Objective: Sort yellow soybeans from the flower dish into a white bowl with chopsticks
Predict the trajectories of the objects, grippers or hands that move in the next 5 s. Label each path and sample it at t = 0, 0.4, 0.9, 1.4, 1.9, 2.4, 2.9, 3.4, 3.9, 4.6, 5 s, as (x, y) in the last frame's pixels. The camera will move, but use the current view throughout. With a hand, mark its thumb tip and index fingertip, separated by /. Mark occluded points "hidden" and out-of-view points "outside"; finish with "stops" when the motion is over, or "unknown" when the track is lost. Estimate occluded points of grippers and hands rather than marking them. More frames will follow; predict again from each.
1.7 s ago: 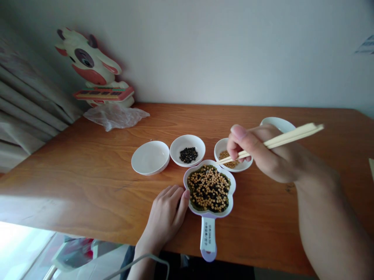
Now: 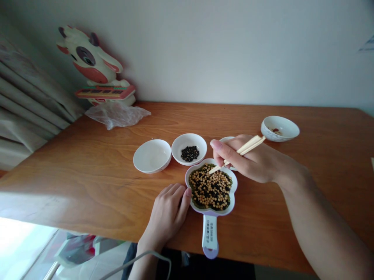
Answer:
pair of wooden chopsticks: (237, 154) (235, 157) (236, 157) (233, 163) (230, 163) (226, 165) (281, 136) (301, 133) (292, 141) (237, 165) (234, 166)
right hand: (211, 149)/(225, 169) (207, 152)/(219, 171) (209, 151)/(221, 172) (206, 159)/(222, 181) (204, 158)/(220, 180) (200, 159)/(216, 182) (255, 119)/(251, 158) (303, 104)/(282, 138) (289, 111)/(274, 148) (207, 161)/(222, 178) (204, 160)/(220, 178)

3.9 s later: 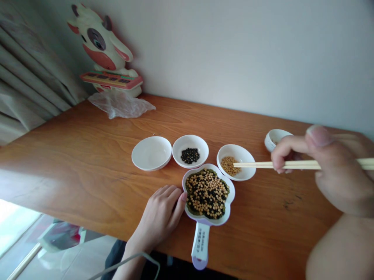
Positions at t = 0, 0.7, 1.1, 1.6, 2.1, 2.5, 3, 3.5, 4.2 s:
pair of wooden chopsticks: (304, 165) (241, 179) (238, 179) (237, 179) (255, 174) (241, 178) (240, 178) (280, 162) (288, 162)
right hand: (307, 133)/(282, 167) (210, 169)/(221, 189) (207, 168)/(220, 188) (207, 168)/(219, 188) (222, 159)/(228, 182) (210, 166)/(221, 187) (210, 165)/(220, 186) (279, 134)/(268, 164) (260, 142)/(254, 168)

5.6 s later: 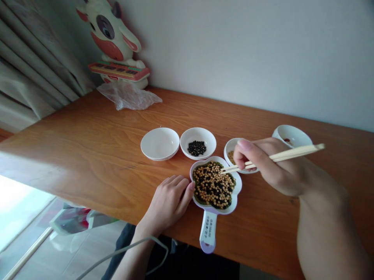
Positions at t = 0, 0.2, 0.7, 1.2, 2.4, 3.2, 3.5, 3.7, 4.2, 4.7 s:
pair of wooden chopsticks: (272, 159) (303, 154) (311, 146) (308, 147) (256, 157) (256, 157) (252, 156) stops
right hand: (240, 147)/(246, 169) (276, 131)/(267, 159) (300, 122)/(283, 150) (279, 128)/(269, 155) (231, 146)/(242, 166) (232, 145)/(240, 165) (229, 147)/(240, 165) stops

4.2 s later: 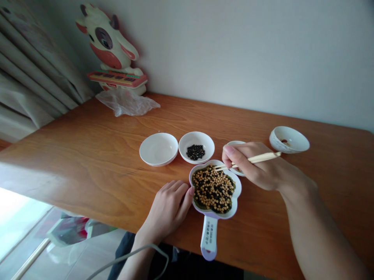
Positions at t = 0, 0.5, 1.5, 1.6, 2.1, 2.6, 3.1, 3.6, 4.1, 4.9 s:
pair of wooden chopsticks: (248, 161) (249, 160) (248, 161) (249, 160) (252, 161) (247, 162) (261, 159) (248, 161) (247, 162) (244, 162)
right hand: (226, 151)/(238, 169) (226, 151)/(237, 169) (225, 150)/(235, 169) (226, 150)/(235, 168) (228, 150)/(238, 168) (225, 151)/(234, 170) (233, 147)/(241, 169) (225, 150)/(237, 169) (224, 152)/(235, 171) (222, 152)/(233, 171)

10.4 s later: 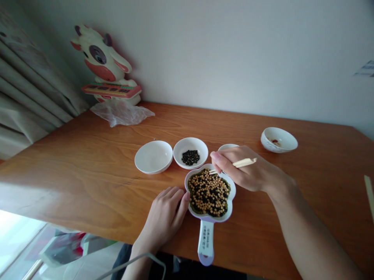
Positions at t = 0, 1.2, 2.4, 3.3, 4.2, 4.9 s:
pair of wooden chopsticks: (233, 166) (234, 165) (245, 163) (266, 234) (266, 231) (269, 234)
right hand: (212, 155)/(224, 173) (213, 155)/(226, 172) (224, 152)/(233, 171) (271, 220)/(257, 230) (274, 215)/(261, 229) (274, 220)/(255, 223)

